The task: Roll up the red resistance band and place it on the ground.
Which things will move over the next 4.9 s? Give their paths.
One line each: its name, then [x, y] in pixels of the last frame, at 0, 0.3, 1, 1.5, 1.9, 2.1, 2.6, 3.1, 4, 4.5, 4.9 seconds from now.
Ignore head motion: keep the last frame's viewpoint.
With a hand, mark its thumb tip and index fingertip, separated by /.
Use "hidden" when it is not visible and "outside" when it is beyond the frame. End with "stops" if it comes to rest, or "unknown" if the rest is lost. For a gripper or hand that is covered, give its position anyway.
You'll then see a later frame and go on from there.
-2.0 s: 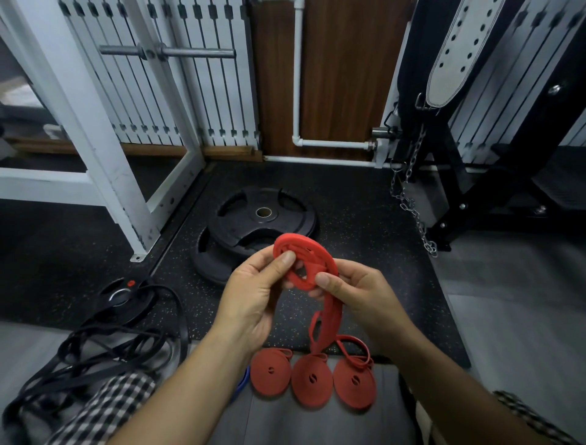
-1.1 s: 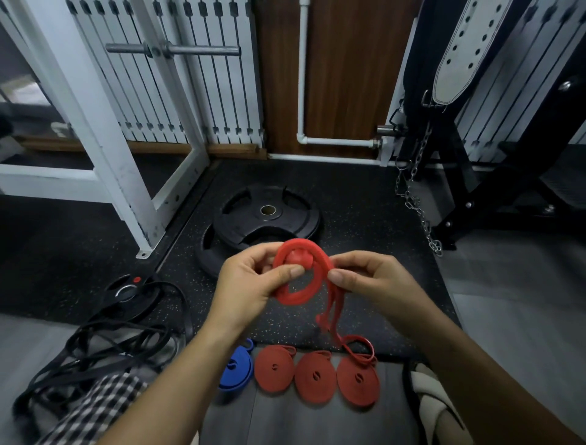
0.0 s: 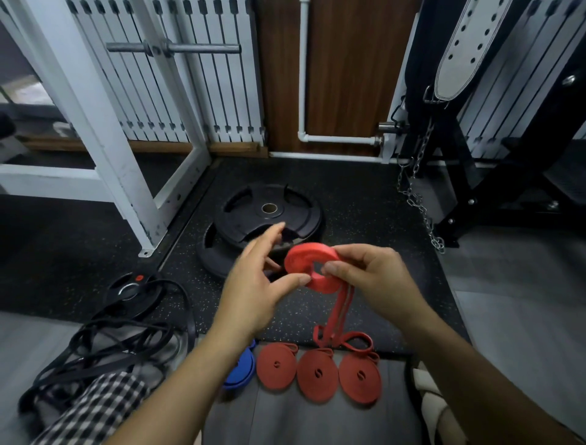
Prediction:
red resistance band: [314, 268] [303, 282] [301, 255] [302, 292] [296, 275] [290, 259] [297, 255] [295, 277] [292, 257] [302, 301] [301, 258]
left hand: [307, 274]/[293, 226] [303, 277]/[308, 264] [285, 253]/[288, 251] [308, 286]/[307, 250] [294, 255]/[295, 246] [277, 237]/[278, 230] [280, 236]/[283, 230] [306, 267]/[305, 250] [273, 233]/[273, 237] [318, 289]/[311, 279] [290, 237]/[289, 236]
right hand: [321, 267]/[315, 256] [306, 284]/[303, 270] [315, 265]/[309, 250] [310, 290]/[306, 285] [313, 283]/[311, 272] [312, 286]/[308, 279] [321, 259]/[313, 254] [315, 271]/[312, 259] [313, 269]/[298, 261] [313, 296]/[309, 293] [329, 259]/[318, 265]

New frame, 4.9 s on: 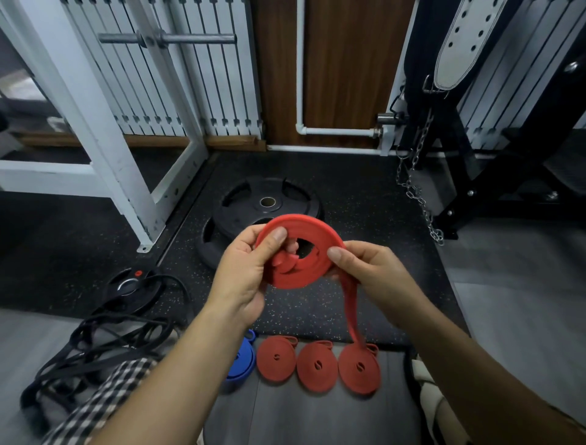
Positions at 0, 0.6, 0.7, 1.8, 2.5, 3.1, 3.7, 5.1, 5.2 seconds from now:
red resistance band: [299, 251] [293, 297] [294, 298] [294, 280] [289, 277] [295, 265] [298, 297] [250, 261] [236, 262]
left hand: [287, 230]/[286, 229] [311, 257]/[314, 256] [310, 251]/[312, 260] [302, 240]/[302, 245] [296, 238]/[301, 243] [277, 224]/[283, 230] [314, 268]/[312, 265] [248, 227]/[251, 230] [235, 227]/[237, 231]
right hand: [327, 252]/[316, 257] [312, 282]/[309, 285] [309, 280]/[309, 287] [329, 265]/[319, 274] [324, 270]/[311, 263] [313, 267]/[307, 260] [317, 291]/[314, 282] [320, 285]/[326, 280] [325, 282]/[341, 276]

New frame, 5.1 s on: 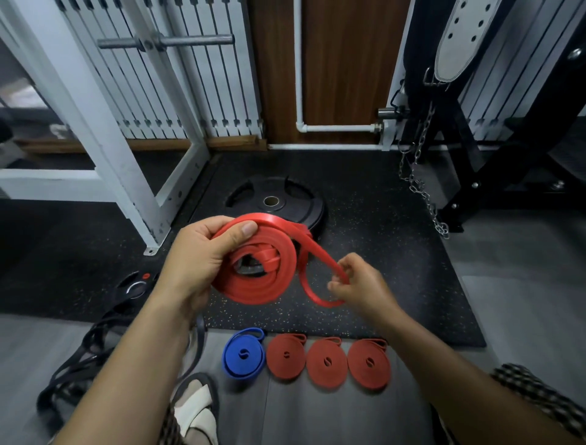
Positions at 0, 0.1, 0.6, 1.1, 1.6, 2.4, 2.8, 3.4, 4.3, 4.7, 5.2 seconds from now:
red resistance band: [259, 260] [245, 261] [234, 279] [244, 275] [249, 281] [288, 292] [292, 293] [302, 275] [335, 264] [328, 295] [330, 282]
left hand: [257, 226]/[259, 228] [244, 226]/[246, 230] [237, 249]/[237, 249] [247, 241]/[248, 243] [253, 250]/[252, 250] [310, 264]/[303, 264] [312, 271]/[307, 264] [307, 239]/[305, 239] [322, 229]/[327, 241] [342, 259]/[339, 262] [333, 244]/[334, 247]
right hand: [328, 282]/[334, 276] [333, 278]/[349, 272] [400, 255]/[376, 260] [399, 274]/[403, 266] [422, 250]/[420, 269] [317, 271]/[307, 266] [327, 282]/[318, 275] [333, 255]/[318, 258] [356, 246]/[344, 246] [344, 264]/[329, 261] [368, 263]/[358, 261]

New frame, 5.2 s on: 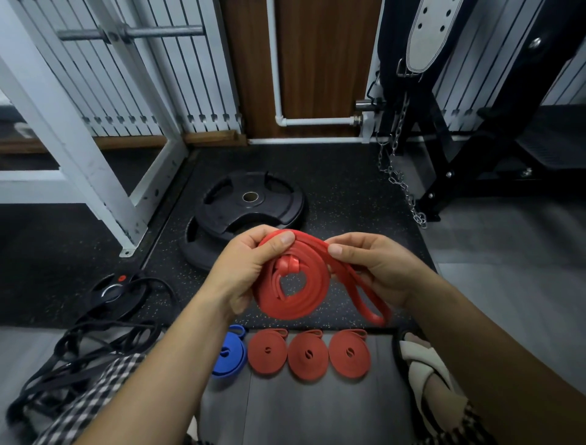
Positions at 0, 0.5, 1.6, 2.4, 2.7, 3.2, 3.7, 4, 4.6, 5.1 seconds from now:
red resistance band: [292, 276] [286, 272] [292, 300] [284, 282] [281, 283] [280, 272] [284, 270] [284, 270] [326, 310] [390, 378]
left hand: [294, 237]/[297, 240] [280, 231]/[283, 232] [305, 263]/[298, 267] [289, 246]/[287, 249] [284, 244]/[280, 249] [269, 231]/[270, 240] [273, 229]/[276, 240] [272, 230]/[274, 240] [317, 281]/[318, 292] [387, 357]/[372, 352]
right hand: [330, 254]/[320, 253] [320, 258]/[305, 251] [310, 273]/[297, 263] [319, 257]/[312, 265] [318, 251]/[318, 278] [323, 252]/[308, 248] [331, 260]/[317, 241] [327, 257]/[312, 247] [355, 299]/[344, 287] [410, 347]/[401, 340]

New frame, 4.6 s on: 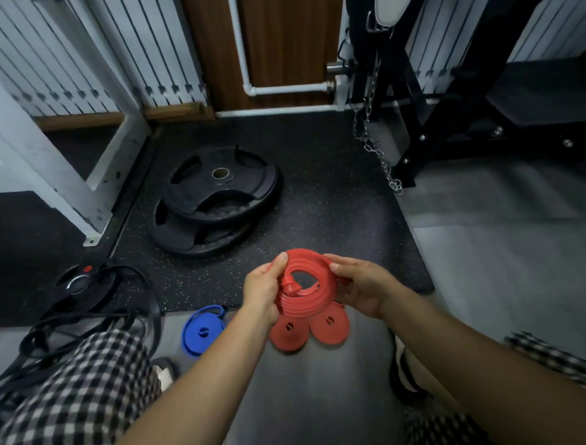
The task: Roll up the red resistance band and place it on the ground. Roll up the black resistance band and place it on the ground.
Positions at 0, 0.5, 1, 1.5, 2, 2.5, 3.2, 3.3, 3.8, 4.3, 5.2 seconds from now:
red resistance band: [305, 283] [371, 343] [374, 342] [378, 339] [361, 301] stops
black resistance band: [69, 328] [69, 328] [69, 328] [69, 328] [69, 328] [69, 328] [83, 348] [73, 351] outside hidden hidden
left hand: [287, 254]/[287, 265] [365, 322]/[351, 318] [376, 323]/[356, 321] [375, 319]/[355, 321] [275, 315]/[270, 310] outside outside outside outside unknown
right hand: [326, 269]/[315, 258] [386, 311]/[379, 305] [377, 302]/[379, 300] [370, 293]/[392, 302] [375, 298]/[387, 300] [190, 327]/[193, 334] [128, 350]/[126, 334] [109, 355]/[113, 351] outside unknown

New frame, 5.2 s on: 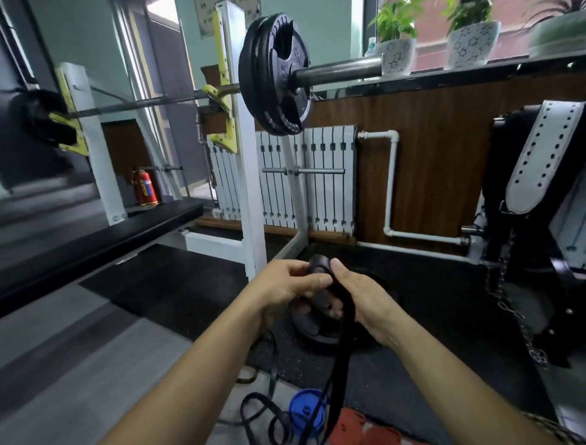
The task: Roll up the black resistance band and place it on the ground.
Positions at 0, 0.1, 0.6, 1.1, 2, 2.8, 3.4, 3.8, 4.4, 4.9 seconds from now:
black resistance band: [330, 284] [338, 288] [360, 303] [367, 301] [354, 292] [376, 299] [414, 310] [425, 332] [415, 331] [418, 316]
left hand: [331, 277]/[334, 279] [329, 266]/[334, 282] [345, 301]/[352, 280] [365, 311]/[367, 301] [344, 295]/[345, 284] [369, 308]/[371, 295] [405, 320]/[403, 306] [409, 335]/[414, 316] [407, 326]/[412, 315] [406, 323]/[411, 318]
right hand: [325, 258]/[309, 288] [328, 262]/[321, 286] [349, 303]/[345, 293] [361, 298]/[354, 286] [351, 296]/[346, 286] [369, 302]/[369, 296] [416, 316]/[401, 305] [416, 332]/[415, 321] [410, 340]/[410, 329] [423, 320]/[417, 311]

